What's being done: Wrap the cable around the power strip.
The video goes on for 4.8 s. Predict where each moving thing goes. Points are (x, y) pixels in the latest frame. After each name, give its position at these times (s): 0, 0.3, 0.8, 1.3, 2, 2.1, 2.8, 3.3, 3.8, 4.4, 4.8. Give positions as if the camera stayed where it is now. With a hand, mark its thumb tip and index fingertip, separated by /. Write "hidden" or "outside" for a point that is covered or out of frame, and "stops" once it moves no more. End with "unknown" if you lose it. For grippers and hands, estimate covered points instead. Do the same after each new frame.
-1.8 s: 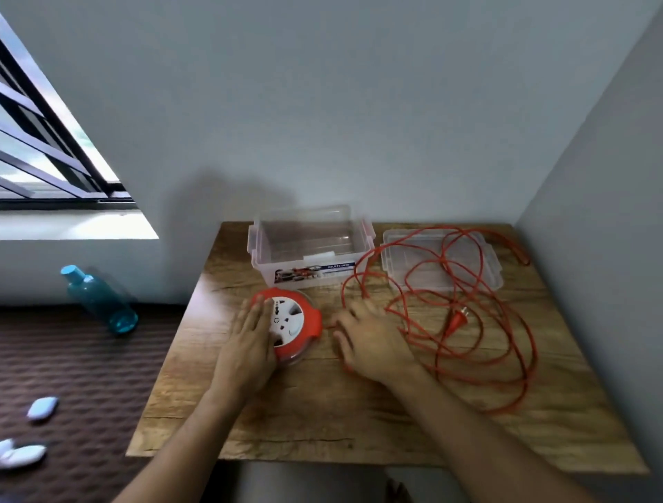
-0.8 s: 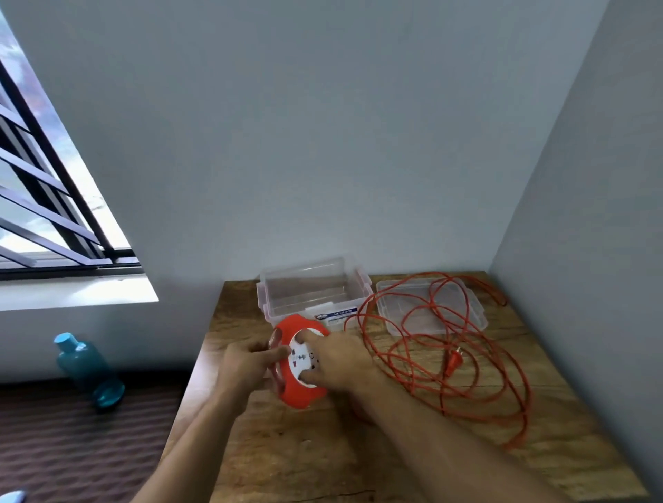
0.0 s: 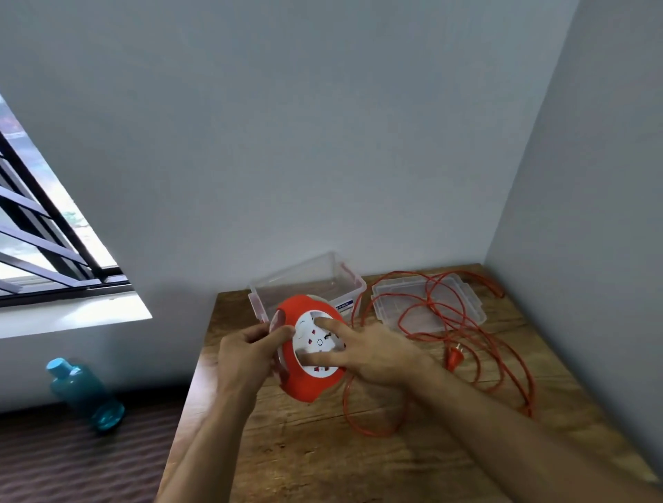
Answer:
red and white power strip reel with cord: (313, 346) (316, 336) (324, 322) (323, 332) (319, 316) (320, 322) (338, 319) (329, 334) (340, 320) (331, 334) (338, 329)
left hand: (290, 325)/(286, 322) (300, 321)/(291, 313) (308, 326)/(299, 311) (302, 311)/(301, 305) (296, 306)/(295, 301) (296, 307)/(298, 305) (317, 320)/(312, 302) (304, 313)/(305, 310) (320, 321)/(316, 305) (308, 311)/(308, 312) (319, 317)/(319, 305)
right hand: (341, 361)/(300, 347) (324, 349)/(302, 314) (333, 308)/(342, 315) (343, 354)/(310, 335) (346, 331)/(316, 306) (356, 338)/(310, 333) (333, 298)/(340, 313) (366, 341)/(321, 336) (332, 318)/(351, 289) (367, 345)/(323, 341) (343, 345)/(333, 308)

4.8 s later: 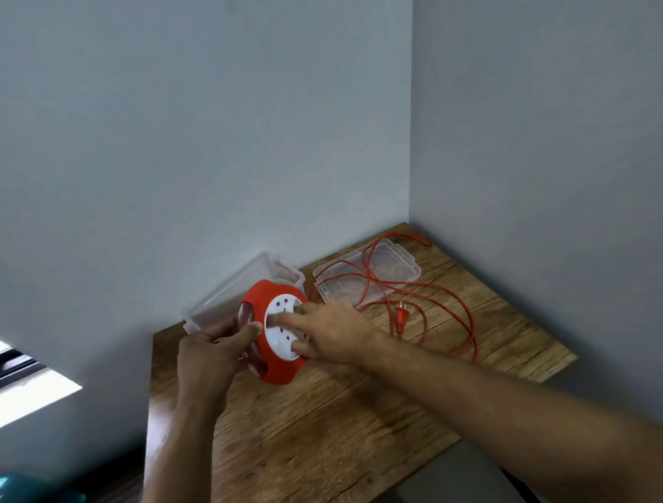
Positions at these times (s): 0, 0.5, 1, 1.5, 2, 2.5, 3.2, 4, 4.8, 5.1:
red and white power strip reel with cord: (278, 331) (283, 320) (283, 343) (274, 331) (276, 351) (278, 338) (276, 351) (273, 353) (277, 346) (271, 342)
left hand: (256, 325)/(253, 313) (276, 330)/(261, 317) (263, 313)/(263, 319) (251, 315)/(246, 318) (251, 316)/(256, 323) (261, 311)/(258, 322) (252, 323)/(254, 333) (255, 319)/(257, 327) (254, 313)/(254, 319) (249, 311)/(248, 321)
right hand: (290, 343)/(269, 312) (283, 303)/(290, 321) (303, 357)/(267, 336) (293, 315)/(300, 291) (312, 346)/(268, 356) (272, 350)/(282, 304) (311, 364)/(272, 359) (287, 367)/(255, 338) (301, 360)/(269, 343) (285, 352)/(260, 316)

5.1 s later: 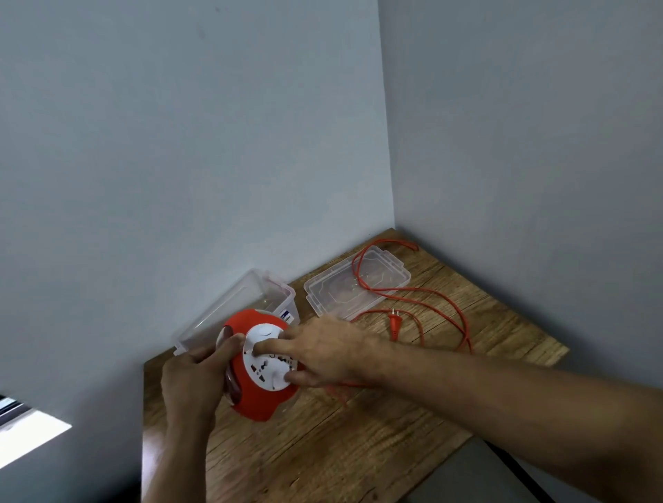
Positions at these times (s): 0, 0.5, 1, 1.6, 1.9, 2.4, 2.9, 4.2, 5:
red and white power strip reel with cord: (263, 363) (265, 359) (262, 360) (256, 344) (258, 347) (256, 350) (246, 370) (254, 361) (259, 342)
left hand: (239, 332)/(238, 343) (254, 343)/(239, 343) (231, 339)/(232, 344) (231, 323)/(228, 322) (234, 329)/(230, 329) (220, 337)/(221, 338) (201, 360)/(209, 357) (222, 344)/(224, 349) (242, 320)/(241, 330)
right hand: (279, 372)/(250, 337) (256, 338)/(273, 344) (299, 360)/(263, 363) (248, 351)/(261, 305) (262, 319)/(274, 320) (311, 337)/(307, 348) (352, 286)/(347, 289) (283, 354)/(260, 339) (250, 321)/(269, 328)

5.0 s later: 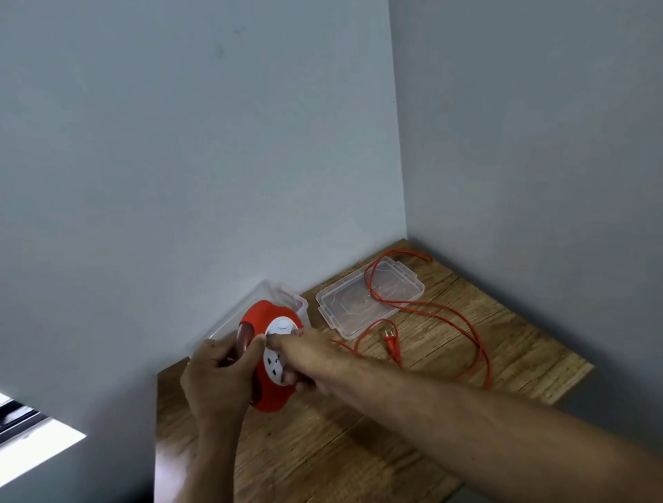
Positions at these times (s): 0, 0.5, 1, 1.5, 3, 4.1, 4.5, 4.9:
red and white power strip reel with cord: (272, 355) (270, 367) (268, 360) (276, 359) (265, 357) (255, 358) (261, 360) (270, 373)
left hand: (257, 333)/(255, 342) (244, 338)/(244, 341) (242, 335)/(242, 335) (257, 338)/(253, 339) (228, 343)/(228, 344) (219, 345)/(223, 357) (234, 343)/(236, 344) (247, 344)/(244, 346)
right hand: (264, 333)/(282, 341) (295, 381)/(264, 360) (271, 374)/(252, 328) (284, 336)/(296, 342) (329, 338)/(309, 324) (323, 359)/(331, 353) (271, 375)/(256, 340) (270, 385)/(268, 339)

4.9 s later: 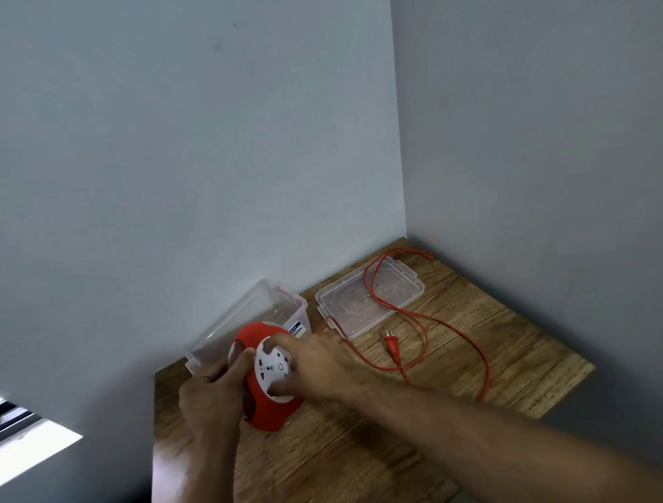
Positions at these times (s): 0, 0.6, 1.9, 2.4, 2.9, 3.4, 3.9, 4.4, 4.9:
red and white power strip reel with cord: (269, 374) (275, 369) (294, 397) (287, 395) (288, 384) (304, 397) (293, 380) (295, 399) (285, 381)
left hand: (245, 345)/(242, 347) (245, 345)/(248, 349) (269, 361)/(275, 374) (261, 365)/(265, 372) (266, 360)/(264, 377) (277, 366)/(280, 372) (281, 364)/(274, 368) (264, 362)/(272, 373) (257, 352)/(262, 355)
right hand: (269, 387)/(267, 340) (302, 373)/(272, 360) unknown

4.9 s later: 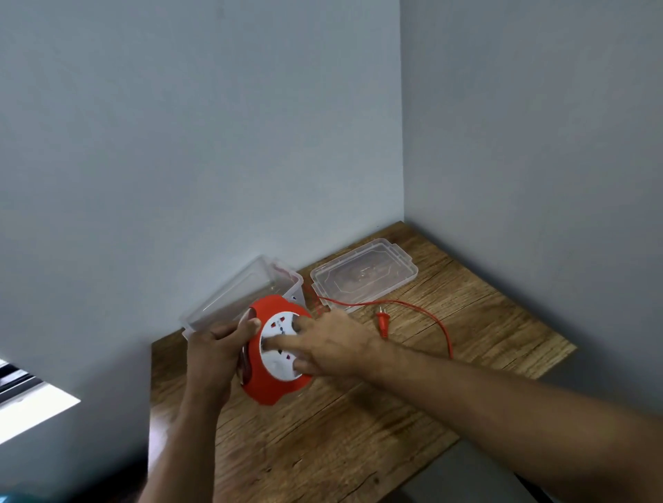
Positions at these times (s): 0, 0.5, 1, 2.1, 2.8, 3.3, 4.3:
red and white power strip reel with cord: (280, 348) (278, 341) (287, 363) (284, 342) (272, 321) (278, 327) (278, 317)
left hand: (254, 320)/(259, 323) (252, 319)/(252, 317) (259, 329)/(265, 337) (255, 310)/(259, 317) (253, 293)/(256, 295) (259, 303)/(257, 302) (264, 294)/(259, 287)
right hand: (289, 367)/(262, 338) (289, 321)/(304, 322) (325, 369)/(278, 375) (313, 339)/(273, 355) (264, 329)/(276, 288) (280, 324)/(282, 292) (269, 325)/(284, 284)

